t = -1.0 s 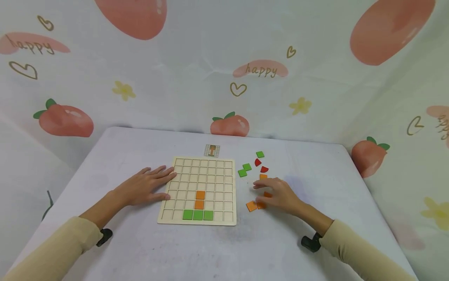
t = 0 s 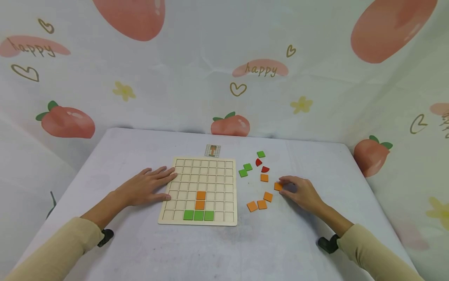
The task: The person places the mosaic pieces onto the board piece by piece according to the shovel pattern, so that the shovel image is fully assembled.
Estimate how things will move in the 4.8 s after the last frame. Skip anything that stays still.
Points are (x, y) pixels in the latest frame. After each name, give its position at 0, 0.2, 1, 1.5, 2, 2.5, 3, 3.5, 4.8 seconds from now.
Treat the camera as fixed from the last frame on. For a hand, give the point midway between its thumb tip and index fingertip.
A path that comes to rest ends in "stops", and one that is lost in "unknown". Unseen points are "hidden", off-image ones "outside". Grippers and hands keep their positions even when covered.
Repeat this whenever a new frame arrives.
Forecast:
orange square tile: (278, 187) (277, 186) (244, 180) (227, 180) (215, 179) (206, 181) (202, 185) stops
right hand: (278, 187) (277, 186) (244, 181) (225, 180) (212, 179) (204, 182) (200, 186) stops

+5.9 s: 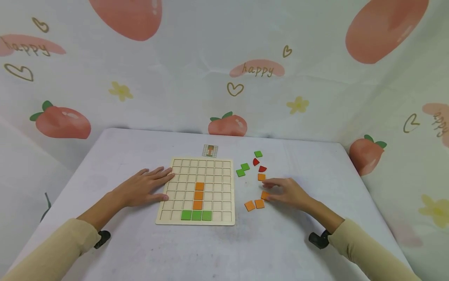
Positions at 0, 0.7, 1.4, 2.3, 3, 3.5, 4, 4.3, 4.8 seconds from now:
orange square tile: (265, 195) (265, 194) (247, 182) (212, 180) (203, 178) stops
right hand: (263, 192) (265, 194) (246, 183) (210, 179) (200, 178) (198, 177) (198, 177) (198, 177) (214, 176)

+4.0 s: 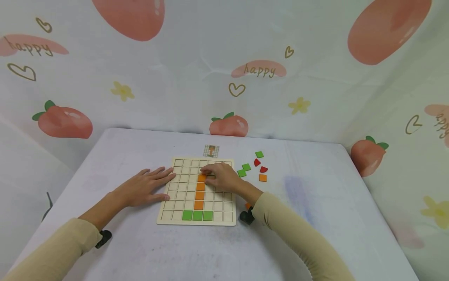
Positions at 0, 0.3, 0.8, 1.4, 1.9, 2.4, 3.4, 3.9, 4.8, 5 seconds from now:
orange square tile: (262, 178) (262, 178) (262, 178) (262, 178) (262, 178) (263, 178) (237, 174) (220, 177) (210, 178) (210, 178)
right hand: (199, 177) (199, 177) (216, 176) (249, 177) (264, 177) (264, 178) (238, 173) (219, 176) (209, 177) (209, 177)

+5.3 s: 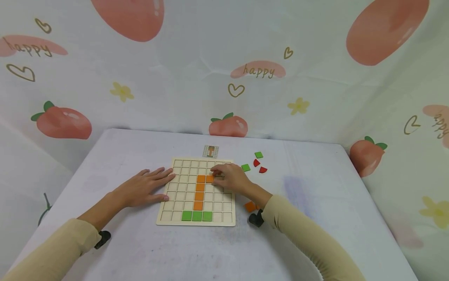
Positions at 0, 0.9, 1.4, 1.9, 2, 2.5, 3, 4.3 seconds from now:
orange square tile: (260, 205) (260, 205) (260, 205) (260, 205) (260, 205) (257, 199) (242, 182) (207, 170)
right hand: (209, 178) (257, 192) (263, 202) (260, 203) (260, 203) (257, 198) (243, 181) (206, 168)

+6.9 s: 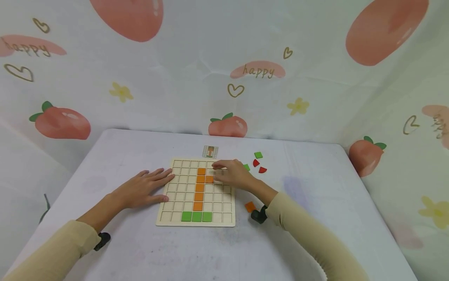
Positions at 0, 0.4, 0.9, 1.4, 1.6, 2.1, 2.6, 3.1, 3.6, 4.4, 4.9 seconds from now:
orange square tile: (250, 207) (250, 207) (250, 207) (249, 206) (247, 203) (237, 191) (218, 180) (202, 178) (194, 177) stops
right hand: (211, 173) (238, 188) (249, 205) (248, 205) (246, 203) (236, 191) (217, 180) (199, 177) (191, 177) (189, 178) (192, 176)

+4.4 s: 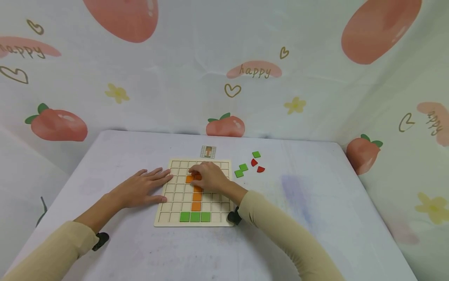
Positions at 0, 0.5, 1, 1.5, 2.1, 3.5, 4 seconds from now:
green square tile: (243, 167) (243, 167) (243, 167) (243, 167) (243, 167) (213, 170) (208, 171)
right hand: (187, 179) (190, 177) (217, 167) (242, 164) (243, 166) (211, 169) (206, 171)

